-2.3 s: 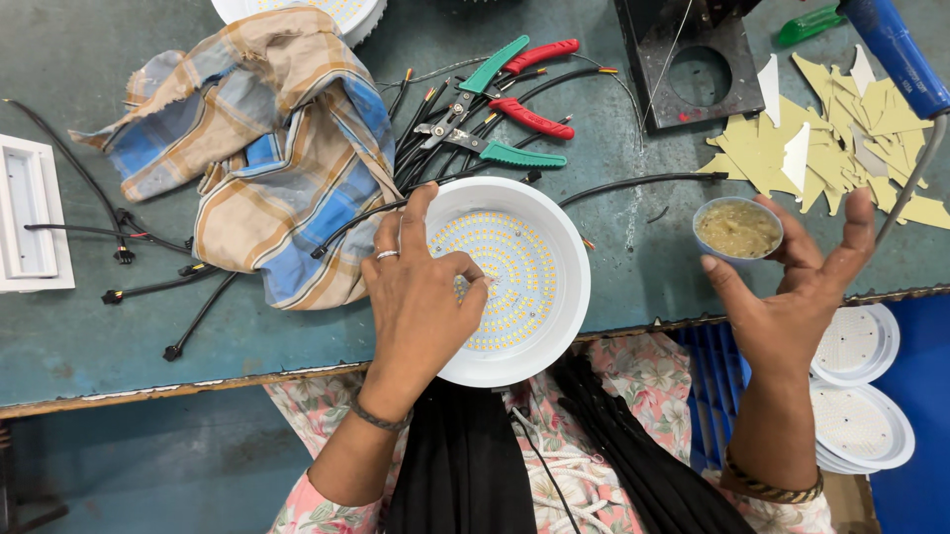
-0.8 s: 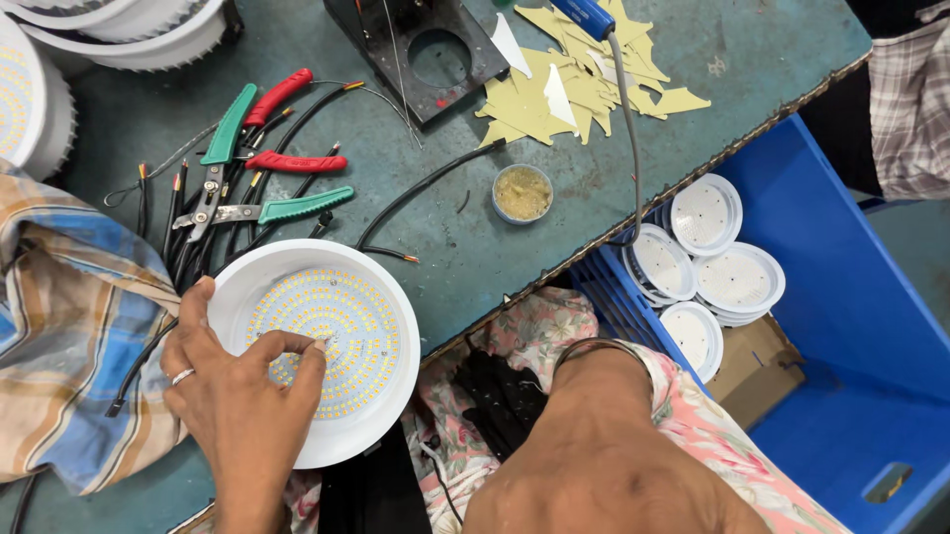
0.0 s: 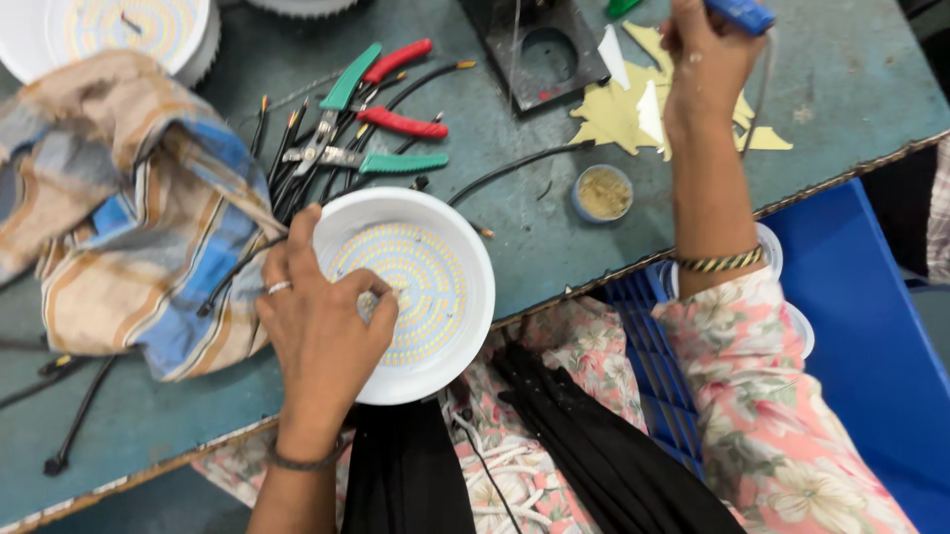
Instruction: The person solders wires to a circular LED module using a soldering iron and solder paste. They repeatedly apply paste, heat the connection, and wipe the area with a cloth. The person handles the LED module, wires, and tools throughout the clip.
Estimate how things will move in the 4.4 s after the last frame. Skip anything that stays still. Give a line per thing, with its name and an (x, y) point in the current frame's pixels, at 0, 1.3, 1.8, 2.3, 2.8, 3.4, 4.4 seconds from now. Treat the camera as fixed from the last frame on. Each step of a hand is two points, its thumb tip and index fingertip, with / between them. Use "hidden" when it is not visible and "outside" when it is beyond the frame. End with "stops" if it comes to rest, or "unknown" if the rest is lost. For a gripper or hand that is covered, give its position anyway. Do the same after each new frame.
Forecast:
blue-handled soldering iron: (727, 7) (665, 89) (673, 176) (575, 243) (545, 249) (526, 259) (519, 267)
round white LED module: (390, 294) (407, 285) (416, 284) stops
left hand: (388, 304)/(380, 298) (397, 292)/(388, 290) (405, 292)/(395, 290) (404, 293)/(395, 287) (404, 286)/(395, 283) stops
right hand: outside (653, 66)/(671, 77) (712, 158)/(709, 162) (553, 238)/(561, 239) (521, 249)/(532, 248) (498, 258)/(505, 252) (491, 266)/(499, 258)

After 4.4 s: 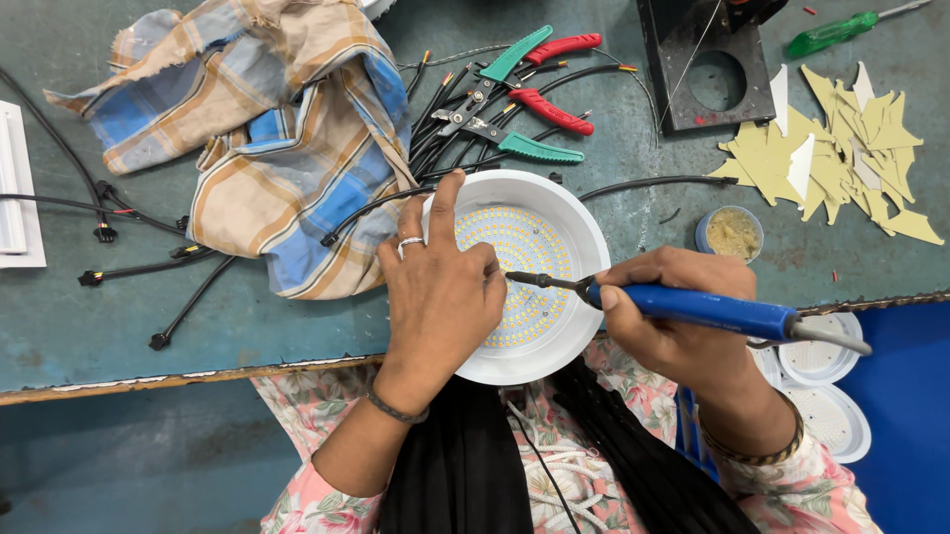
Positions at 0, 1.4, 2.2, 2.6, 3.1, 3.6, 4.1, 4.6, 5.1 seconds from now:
blue-handled soldering iron: (650, 300) (633, 310) (637, 316) (624, 330) (703, 324) (691, 295) (597, 289) stops
round white LED module: (511, 277) (500, 281) (498, 280) (498, 279) (496, 278) (493, 278) stops
left hand: (496, 274)/(485, 271) (488, 281)/(481, 274) (486, 280)/(478, 272) (487, 281)/(479, 271) (486, 280)/(478, 270) (479, 280)/(465, 269) (457, 294)/(458, 276) (463, 290)/(460, 279) (466, 292)/(459, 288)
right hand: (605, 287)/(614, 281) (583, 301)/(596, 291) (585, 306)/(600, 296) (583, 322)/(586, 312) (654, 310)/(657, 296) (684, 293)/(685, 267) (590, 315)/(591, 272) (586, 316)/(593, 292) (587, 313)/(597, 301)

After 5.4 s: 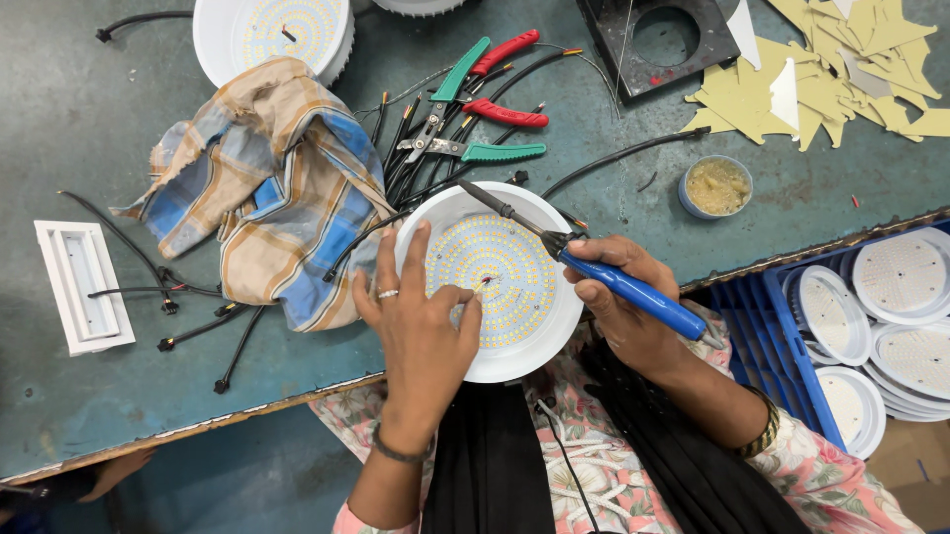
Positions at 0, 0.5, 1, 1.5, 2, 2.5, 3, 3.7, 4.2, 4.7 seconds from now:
blue-handled soldering iron: (588, 264) (588, 262) (586, 263) (586, 261) (588, 264) (587, 263) (532, 219) (517, 227) (858, 151) (804, 153)
round white LED module: (490, 282) (491, 281) (489, 283) (490, 282) (494, 283) (495, 282) (494, 278) (514, 271) (507, 275) (494, 280)
left hand: (478, 303)/(468, 304) (489, 300)/(471, 290) (485, 293)/(474, 288) (474, 296)/(477, 286) (479, 298)/(485, 293) (484, 298)/(488, 288) (492, 287)/(492, 282) (498, 276)/(504, 266) (500, 282)/(499, 278) (491, 286)/(488, 283)
right hand: (582, 289)/(590, 275) (582, 286)/(592, 273) (579, 290)/(583, 267) (582, 289)/(592, 273) (584, 291)/(587, 266) (585, 290)/(582, 252) (537, 282)/(527, 251) (543, 265)/(515, 247) (717, 227)/(817, 180) (687, 227)/(774, 169)

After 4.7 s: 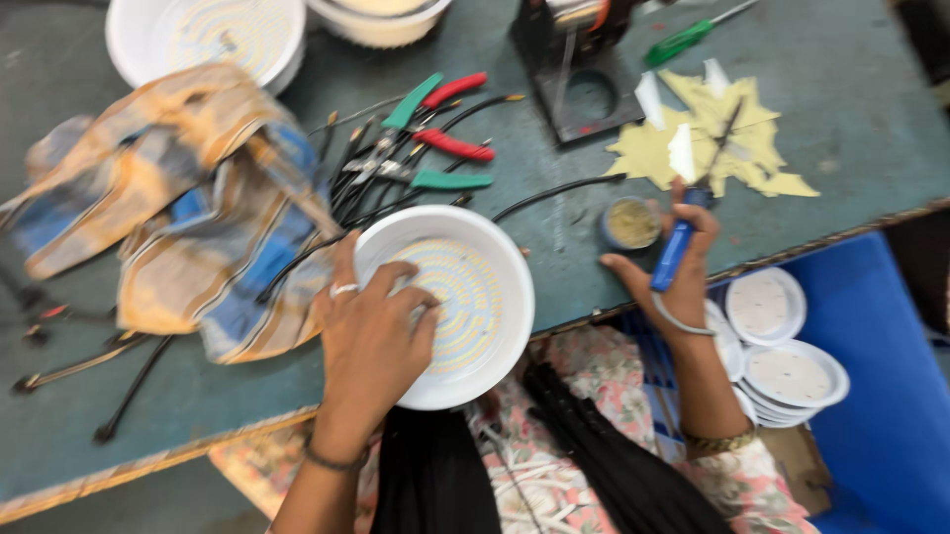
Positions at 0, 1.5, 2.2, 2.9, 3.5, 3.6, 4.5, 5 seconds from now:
small round tub of solder paste: (631, 224) (457, 302) (448, 298) (546, 260) (652, 220) (662, 216) (646, 219) (646, 219)
blue-handled soldering iron: (695, 202) (504, 236) (505, 232) (668, 201) (764, 190) (777, 191) (678, 212) (654, 165)
round white LED module: (436, 306) (462, 291) (460, 291) (454, 294) (452, 299) (451, 299) (436, 311) (440, 310)
left hand: (434, 312)/(430, 308) (448, 298)/(443, 289) (449, 297)/(444, 288) (445, 297)/(438, 295) (440, 303)/(432, 306) (440, 305)/(432, 308) (435, 306)/(423, 300) (436, 305)/(426, 299)
right hand: (606, 260)/(674, 213) (491, 336)/(488, 267) (490, 329)/(488, 262) (577, 296)/(637, 234) (651, 249)/(734, 219) (659, 243)/(743, 217) (672, 211)/(675, 189) (640, 158)/(640, 151)

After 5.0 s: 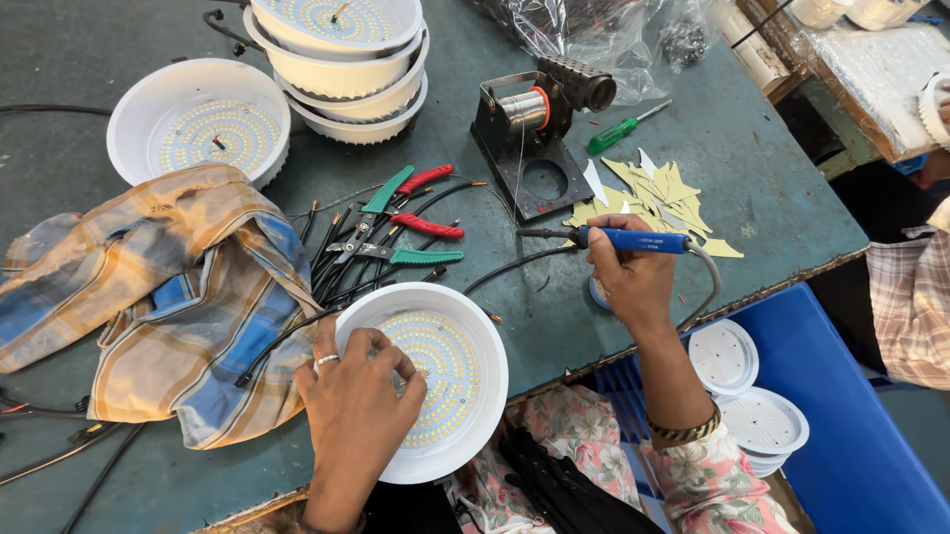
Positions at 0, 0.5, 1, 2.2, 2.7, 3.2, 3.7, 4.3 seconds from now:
blue-handled soldering iron: (606, 237) (653, 252) (589, 350) (565, 354) (563, 352) (550, 337) (578, 331) (576, 317)
round white LED module: (419, 381) (421, 381) (431, 370) stops
right hand: (593, 232)/(593, 225) (647, 241)/(644, 234) (569, 346)/(570, 327) (537, 354)/(540, 348) (536, 353)/(534, 346) (517, 344)/(516, 335) (545, 333)/(544, 323) (568, 324)/(567, 303)

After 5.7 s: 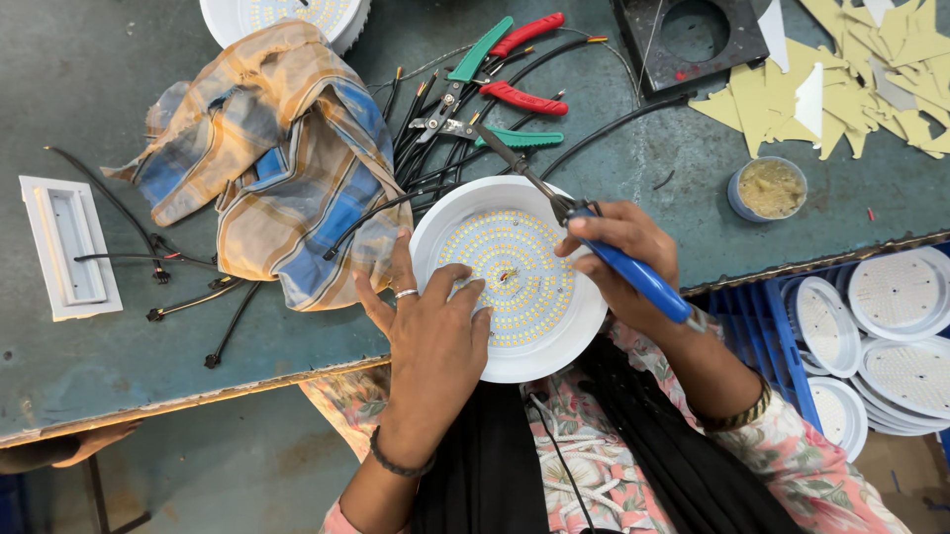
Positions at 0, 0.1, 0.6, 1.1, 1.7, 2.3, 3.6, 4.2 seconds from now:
blue-handled soldering iron: (586, 227) (587, 236) (576, 260) (570, 255) (569, 255) (569, 253) (848, 220) (877, 187)
left hand: (484, 312)/(481, 288) (484, 314)/(482, 291) (482, 287)/(477, 294) (475, 296)/(480, 284) (481, 289)/(477, 291) (474, 290)/(480, 283) (510, 282)/(496, 283) (499, 289)/(493, 284)
right hand: (568, 266)/(577, 226) (569, 278)/(579, 238) (557, 303)/(566, 259) (552, 299)/(561, 256) (549, 298)/(558, 257) (550, 291)/(557, 253) (820, 276)/(860, 230) (733, 244)/(839, 203)

